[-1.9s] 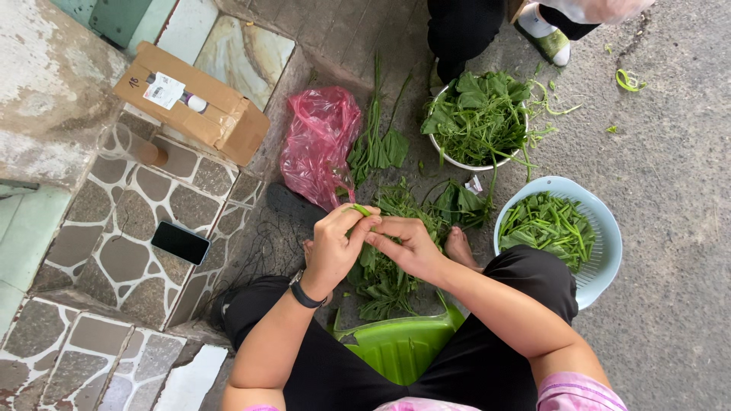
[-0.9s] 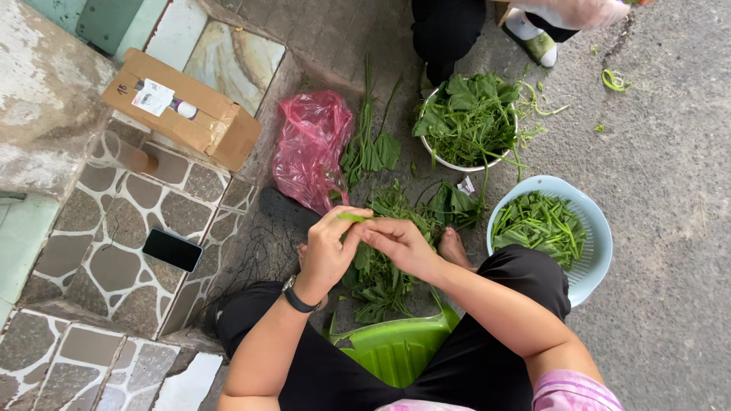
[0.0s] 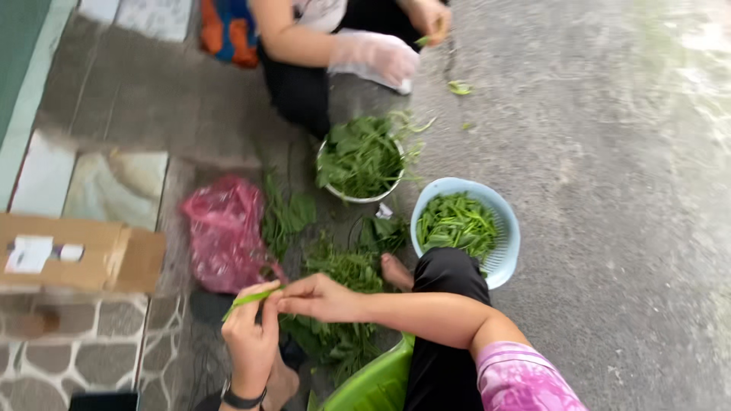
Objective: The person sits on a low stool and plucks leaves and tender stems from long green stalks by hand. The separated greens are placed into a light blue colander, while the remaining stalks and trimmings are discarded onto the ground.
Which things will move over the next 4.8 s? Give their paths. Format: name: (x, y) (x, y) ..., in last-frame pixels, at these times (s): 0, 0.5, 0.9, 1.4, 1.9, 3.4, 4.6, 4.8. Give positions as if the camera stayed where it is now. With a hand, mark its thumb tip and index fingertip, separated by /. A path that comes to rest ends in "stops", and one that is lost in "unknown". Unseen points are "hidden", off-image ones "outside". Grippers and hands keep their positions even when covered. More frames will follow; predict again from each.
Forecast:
right hand: (281, 308)/(269, 306) (276, 313)/(290, 320) (276, 321)/(296, 325) (278, 328)/(277, 329) (290, 307)/(283, 313) (280, 313)/(271, 318) (289, 321)/(288, 327) (289, 319)/(294, 323)

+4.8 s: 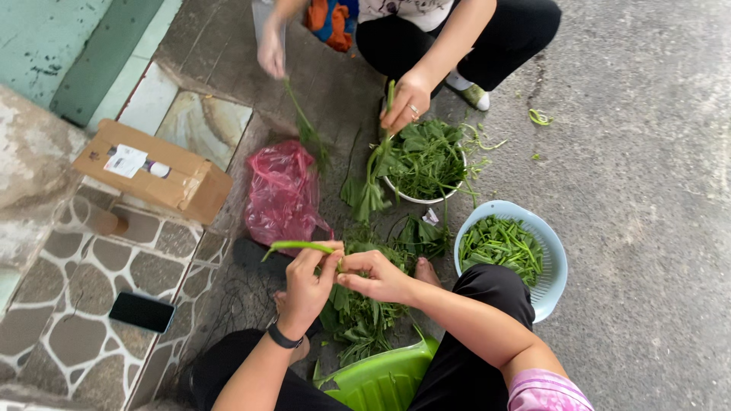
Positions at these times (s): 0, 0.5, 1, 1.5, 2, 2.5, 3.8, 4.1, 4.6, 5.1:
long green leafy stalk: (324, 249) (323, 250) (252, 253) (266, 232) (368, 261) (386, 301) (374, 367) (370, 361) (370, 335) (347, 322)
left hand: (339, 252)/(342, 247) (320, 239)/(323, 228) (206, 226)/(206, 222) (294, 221)/(289, 208) (354, 269)/(364, 260) (372, 316)/(376, 293) (363, 360)/(375, 354) (334, 352)/(357, 349) (369, 350)/(366, 331) (333, 305)/(347, 306)
right hand: (339, 277)/(343, 283) (338, 279)/(338, 288) (375, 306)/(378, 308) (394, 288)/(398, 283) (384, 272)/(383, 268) (396, 303)/(395, 299) (386, 374)/(383, 368) (402, 363)/(395, 363) (406, 328)/(399, 324) (404, 321)/(398, 324)

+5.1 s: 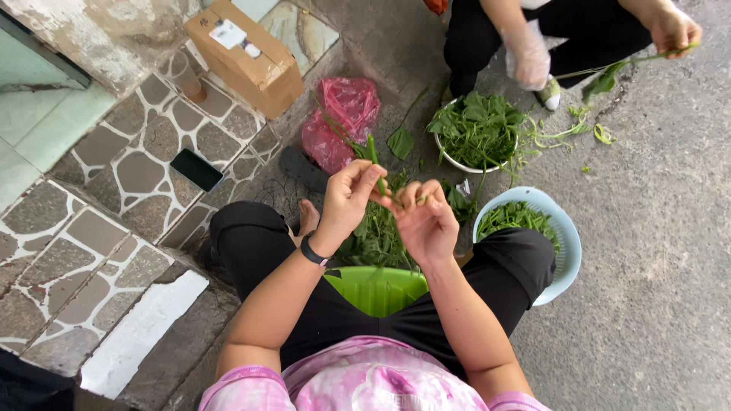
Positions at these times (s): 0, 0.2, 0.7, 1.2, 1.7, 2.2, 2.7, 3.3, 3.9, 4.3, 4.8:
long green leafy stalk: (382, 185) (374, 193) (366, 163) (308, 121) (354, 99) (408, 143) (414, 148) (417, 153) (421, 147) (410, 134) (417, 146)
left hand: (376, 167)/(385, 175) (357, 156)/(371, 166) (355, 127)/(361, 136) (268, 49)/(279, 59) (361, 99)/(373, 84) (402, 155)/(406, 147) (413, 155)/(415, 146) (422, 157)/(415, 149) (425, 155)/(438, 140) (411, 140)/(419, 121) (417, 156)/(421, 148)
right hand: (430, 198)/(423, 202) (434, 212)/(429, 214) (413, 248)/(410, 246) (466, 263)/(468, 269) (412, 194)/(411, 182) (430, 133)/(423, 128) (420, 146)/(417, 139) (508, 143)/(512, 138) (432, 148)/(431, 139) (435, 153)/(432, 144) (423, 137)/(420, 134)

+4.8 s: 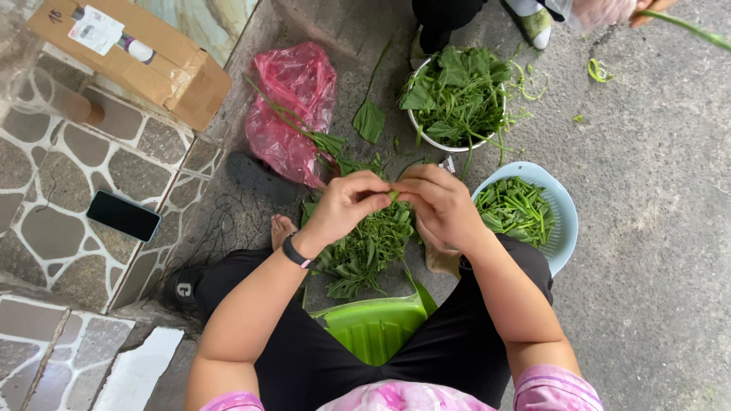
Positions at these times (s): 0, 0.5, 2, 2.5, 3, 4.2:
long green leafy stalk: (392, 196) (382, 195) (397, 225) (388, 223) (386, 207) (376, 214)
left hand: (394, 200)/(397, 190) (380, 197)/(386, 184) (387, 220)/(399, 212) (380, 217)/(398, 205) (371, 202)/(386, 188) (367, 204)/(383, 196)
right hand: (399, 192)/(395, 187) (498, 160)/(499, 152) (417, 222)/(407, 219) (392, 233)/(399, 221) (388, 224)/(383, 216) (375, 226)/(378, 219)

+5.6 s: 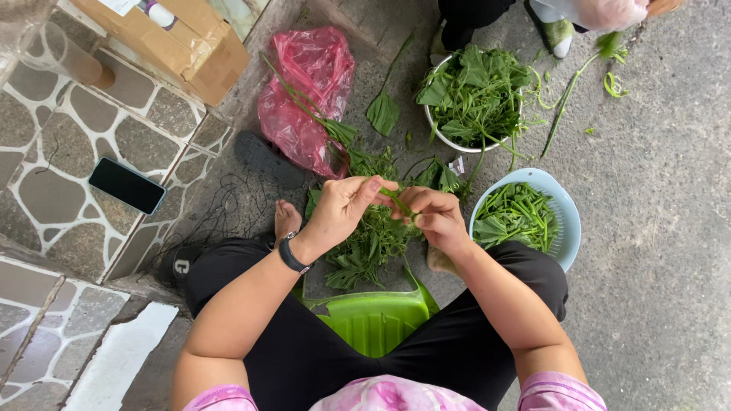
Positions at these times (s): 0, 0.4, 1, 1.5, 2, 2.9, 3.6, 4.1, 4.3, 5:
long green leafy stalk: (397, 202) (389, 199) (379, 192) (387, 190) (381, 189) (309, 144) (207, 110) (320, 162) (367, 167) (389, 197)
left hand: (376, 181)/(395, 189) (392, 193)/(398, 194) (379, 174)/(385, 184) (395, 189)/(388, 200) (388, 179)/(379, 191) (262, 94)/(259, 86) (170, 82)/(183, 76) (305, 136)/(308, 120) (365, 149)/(366, 138) (390, 205)/(398, 196)
right hand: (413, 220)/(411, 220) (386, 206)/(381, 212) (388, 222)/(381, 225) (382, 219)/(376, 225) (375, 217)/(368, 219) (366, 256)/(370, 260) (407, 274)/(415, 274) (391, 205)/(384, 195) (396, 205)/(400, 188) (402, 207)/(401, 202)

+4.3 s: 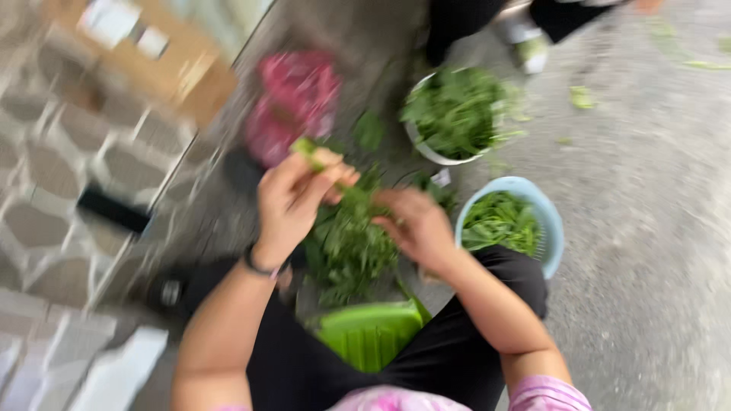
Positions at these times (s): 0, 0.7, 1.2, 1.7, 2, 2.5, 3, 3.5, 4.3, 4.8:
long green leafy stalk: (340, 185) (368, 213) (305, 157) (284, 162) (361, 219) (255, 155) (330, 197) (346, 187) (353, 225) (337, 214)
left hand: (337, 169)/(337, 159) (369, 221)/(376, 212) (309, 157)/(311, 155) (302, 165)/(298, 159) (374, 220)/(379, 215) (272, 158)/(274, 155) (362, 197)/(366, 191) (356, 192)/(370, 181) (367, 219)/(378, 206) (371, 212)/(375, 204)
right hand: (373, 220)/(375, 203) (380, 222)/(380, 217) (353, 304)/(354, 297) (361, 249)/(364, 249) (363, 226)/(360, 223) (426, 184)/(427, 182) (362, 207)/(361, 208) (381, 197)/(382, 195) (385, 217)/(382, 218) (381, 212)/(377, 216)

